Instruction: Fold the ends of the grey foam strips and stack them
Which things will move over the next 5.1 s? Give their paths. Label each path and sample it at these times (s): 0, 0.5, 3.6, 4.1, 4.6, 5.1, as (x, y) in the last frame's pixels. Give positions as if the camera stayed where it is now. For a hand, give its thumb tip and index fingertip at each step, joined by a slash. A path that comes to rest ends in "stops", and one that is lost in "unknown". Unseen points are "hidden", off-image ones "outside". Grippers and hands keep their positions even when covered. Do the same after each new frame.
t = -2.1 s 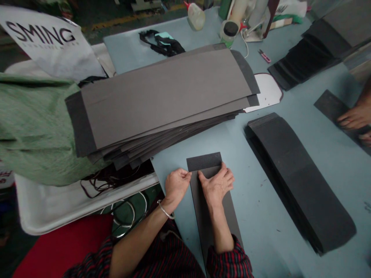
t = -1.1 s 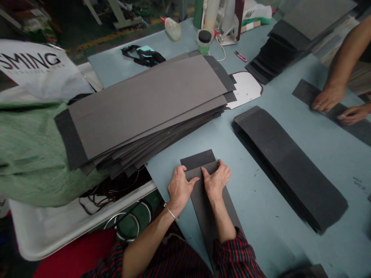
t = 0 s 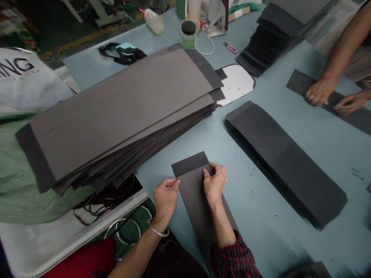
brown leather strip backed with grey foam: (209, 212) (216, 209) outside (242, 264) (230, 251) (217, 242)
left hand: (179, 179)/(176, 181) (176, 180)/(174, 180) (279, 262)/(289, 255) (288, 255)/(283, 240) (217, 219)/(210, 218) (178, 199)/(175, 195)

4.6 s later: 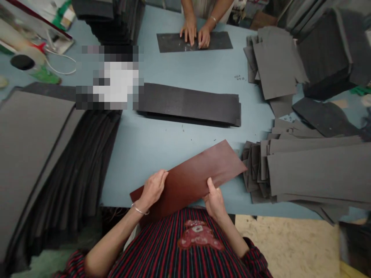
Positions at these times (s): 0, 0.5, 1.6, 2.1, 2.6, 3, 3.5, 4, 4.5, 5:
brown leather strip backed with grey foam: (188, 182) (182, 186) (171, 176) (163, 176) (97, 235) outside outside outside outside (3, 147)
left hand: (168, 175)/(168, 178) (139, 188)/(141, 189) (163, 177)/(162, 165) (146, 160)/(126, 147) (73, 251)/(61, 227) outside outside outside (13, 138)/(16, 117) (15, 140)/(22, 128)
right hand: (209, 178)/(206, 174) (212, 175)/(211, 173) (183, 166)/(184, 154) (181, 173)/(187, 162) (121, 185)/(142, 154) unknown

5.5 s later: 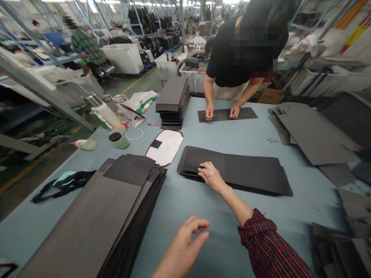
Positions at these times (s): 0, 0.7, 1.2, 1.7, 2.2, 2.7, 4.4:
black leather strip: (233, 168) (227, 264) (237, 265) (248, 266) stops
right hand: (200, 172)/(198, 170) outside outside outside outside outside outside

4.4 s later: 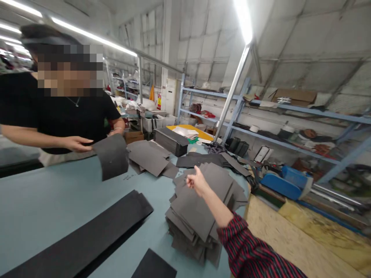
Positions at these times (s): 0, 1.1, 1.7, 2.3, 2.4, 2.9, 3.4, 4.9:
grey foam strip: (200, 201) outside outside outside outside outside outside outside
right hand: (187, 176)/(192, 169) outside outside (149, 277)/(152, 263) (150, 276)/(152, 261) (149, 277)/(148, 274) (148, 277)/(147, 274) outside/(147, 273)

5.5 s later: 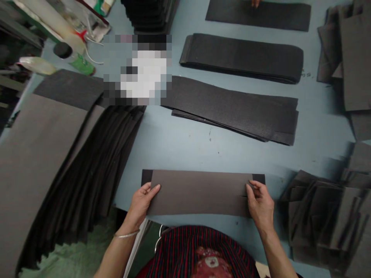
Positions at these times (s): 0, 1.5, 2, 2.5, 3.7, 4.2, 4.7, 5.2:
grey foam strip: (202, 193) (204, 194) (187, 197) (192, 200) (190, 198) (190, 198) (191, 201) (190, 202)
left hand: (160, 186)/(160, 183) (154, 185)/(150, 185) (221, 200)/(229, 191) (228, 202)/(237, 192) (227, 204)/(236, 199) (232, 213)/(236, 200) (236, 223)/(239, 207) (235, 220)/(237, 207)
right hand: (248, 187)/(251, 182) (246, 186)/(251, 181) (242, 189)/(238, 183) (254, 210)/(251, 202) (245, 202)/(243, 204) (244, 201)/(243, 203) (254, 205)/(251, 206) (246, 224)/(247, 213)

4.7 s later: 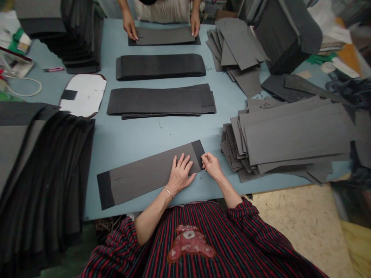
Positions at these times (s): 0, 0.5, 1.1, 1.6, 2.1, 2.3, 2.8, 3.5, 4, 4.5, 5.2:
black leather strip: (154, 174) (154, 174) (156, 172) (146, 173) (145, 171) (146, 171) (146, 171) (149, 172) (149, 174) stops
grey foam strip: (155, 174) (154, 174) (157, 171) (148, 173) (146, 171) (148, 170) (147, 171) (150, 172) (150, 173) stops
left hand: (195, 174)/(193, 163) (193, 173)/(192, 164) (143, 184)/(145, 179) (110, 204)/(104, 208) (110, 189)/(108, 192) (110, 188)/(109, 192) (111, 187)/(110, 192) (101, 219)/(103, 217) (110, 213)/(110, 211) (111, 212)/(110, 210) (122, 191)/(105, 187)
right hand: (202, 156)/(202, 160) (202, 172)/(200, 164) (180, 154)/(178, 149) (111, 171)/(109, 167) (112, 173)/(112, 170) (113, 172)/(112, 170) (111, 172)/(112, 171) (108, 178)/(110, 170) (112, 182)/(111, 171) stops

